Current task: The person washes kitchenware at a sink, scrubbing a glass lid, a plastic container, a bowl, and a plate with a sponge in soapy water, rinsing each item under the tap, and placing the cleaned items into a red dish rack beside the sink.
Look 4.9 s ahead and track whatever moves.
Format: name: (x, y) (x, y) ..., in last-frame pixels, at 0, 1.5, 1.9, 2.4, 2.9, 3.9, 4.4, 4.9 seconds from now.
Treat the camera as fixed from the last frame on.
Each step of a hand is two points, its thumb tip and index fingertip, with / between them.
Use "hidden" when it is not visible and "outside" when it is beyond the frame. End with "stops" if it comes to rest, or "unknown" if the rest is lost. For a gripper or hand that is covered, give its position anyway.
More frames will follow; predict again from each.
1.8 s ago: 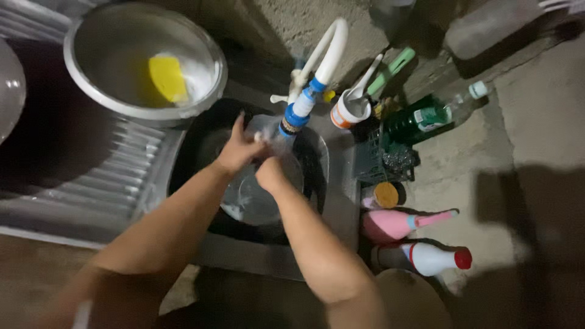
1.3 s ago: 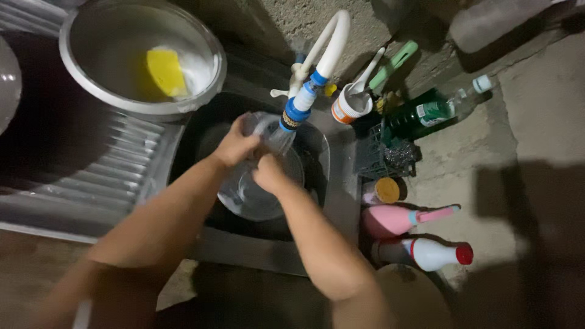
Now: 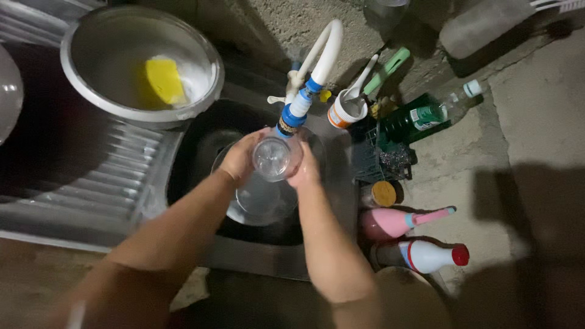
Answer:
clear plastic container: (274, 157) (268, 158) (266, 156) (273, 156) (280, 155) (288, 160) (280, 159) (272, 144)
left hand: (255, 136)/(268, 132) (250, 162)/(268, 163) (245, 160)/(264, 150) (261, 157)/(245, 147) (278, 159)/(262, 136) (278, 153)/(271, 146) (255, 165)/(253, 151) (259, 150)/(255, 127)
right hand: (296, 143)/(288, 143) (279, 154)/(274, 156) (277, 157)/(274, 157) (287, 161)/(281, 157) (284, 153)/(279, 151) (298, 156)/(292, 153) (305, 152)/(302, 148) (268, 174)/(269, 161)

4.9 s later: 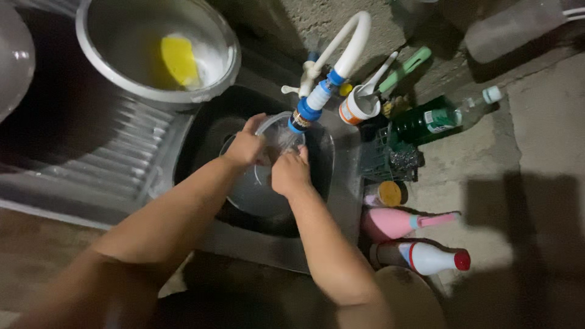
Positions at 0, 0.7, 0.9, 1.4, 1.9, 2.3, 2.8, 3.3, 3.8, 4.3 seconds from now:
clear plastic container: (278, 137) (273, 132) (264, 146) (274, 146) (250, 147) (246, 128) (241, 44) outside outside hidden
left hand: (265, 141)/(263, 118) (261, 132)/(254, 117) (249, 124)/(264, 138) (249, 148)/(262, 151) (224, 132)/(221, 127) (240, 172)/(208, 109) (191, 71)/outside outside outside (234, 170)/(254, 137)
right hand: (271, 167)/(273, 153) (263, 165)/(267, 159) (273, 144)/(274, 146) (296, 139)/(296, 138) (275, 143)/(272, 134) (255, 132)/(248, 130) (259, 60)/(241, 40) outside (213, 18)/(208, 14) (251, 205)/(261, 203)

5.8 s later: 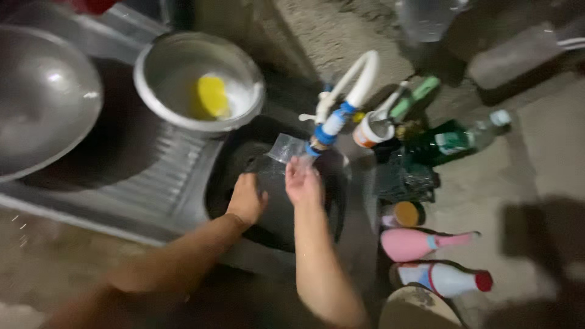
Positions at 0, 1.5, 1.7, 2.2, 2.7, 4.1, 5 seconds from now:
clear plastic container: (289, 150) (282, 154) (289, 149) (285, 154) (282, 150) (280, 178) (291, 153)
left hand: (268, 191)/(260, 178) (279, 151)/(272, 130) (282, 156)/(267, 128) (281, 155)/(270, 135) (278, 158)/(260, 125) (275, 145)/(288, 147) (265, 165)/(267, 169)
right hand: (310, 164)/(304, 158) (279, 174)/(279, 174) (282, 175)/(282, 174) (280, 181)/(280, 175) (282, 179)/(279, 174) (290, 165)/(286, 167) (284, 176)/(281, 174)

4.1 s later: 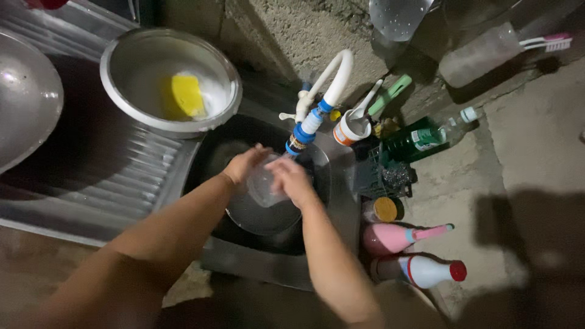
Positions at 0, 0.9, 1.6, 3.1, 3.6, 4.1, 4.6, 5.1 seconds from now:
clear plastic container: (266, 181) (276, 156) (281, 177) outside outside outside hidden hidden
beige bowl with floral pattern: (409, 306) (409, 306) (409, 306) (409, 306) (409, 306) (409, 306) (409, 306) (381, 324)
left hand: (260, 148)/(273, 150) (250, 168)/(252, 172) (220, 172)/(228, 185) outside outside (167, 202)/(174, 172) (259, 269)/(277, 247) (367, 328)/(358, 319)
right hand: (275, 167)/(271, 170) (269, 179)/(266, 177) (306, 176)/(300, 170) outside outside (252, 184)/(254, 182) (290, 258)/(291, 249) outside

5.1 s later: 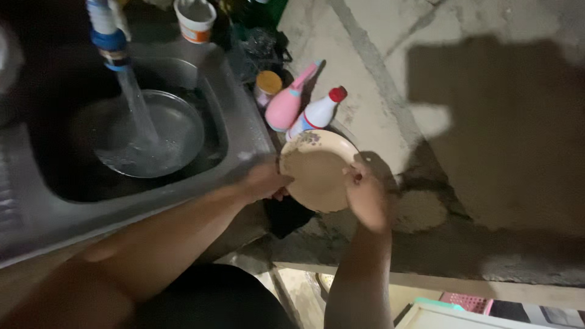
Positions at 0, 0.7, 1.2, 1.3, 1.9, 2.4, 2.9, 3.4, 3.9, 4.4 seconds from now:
beige bowl with floral pattern: (320, 170) (181, 137) (11, 159) (2, 163) outside outside outside outside (57, 101) (90, 119)
yellow sponge: outside outside outside outside outside outside outside outside (138, 136) (127, 166)
left hand: (295, 179)/(290, 178) (132, 156)/(129, 141) outside outside outside outside outside outside (62, 128)/(54, 116) (71, 140)/(54, 123)
right hand: (348, 171)/(352, 165) (238, 94)/(234, 90) (133, 62)/(134, 67) (123, 38)/(121, 47) (16, 34)/(24, 51) outside outside outside (138, 143)/(118, 136) (140, 164)/(117, 153)

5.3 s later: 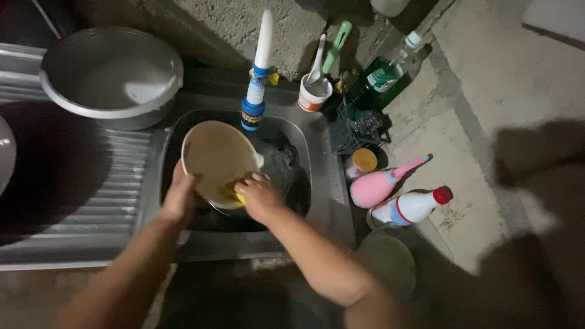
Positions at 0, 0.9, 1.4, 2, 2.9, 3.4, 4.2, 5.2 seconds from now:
beige bowl with floral pattern: (220, 164) (219, 165) (229, 171) (239, 172) (235, 171) (219, 169) (207, 182) (181, 144)
yellow sponge: (241, 193) (207, 188) (217, 196) (264, 164) (253, 165) (242, 173) (198, 141) (226, 185)
left hand: (200, 174)/(192, 148) (204, 181)/(184, 156) (201, 180)/(210, 166) (211, 178)/(213, 157) (205, 175)/(210, 153) (187, 156)/(225, 158) (182, 164)/(208, 165) (141, 155)/(167, 151)
right hand: (238, 200)/(225, 190) (220, 206)/(213, 181) (222, 198)/(221, 196) (259, 183)/(252, 173) (249, 181)/(245, 175) (228, 182)/(234, 162) (199, 138)/(200, 137) (240, 163)/(241, 155)

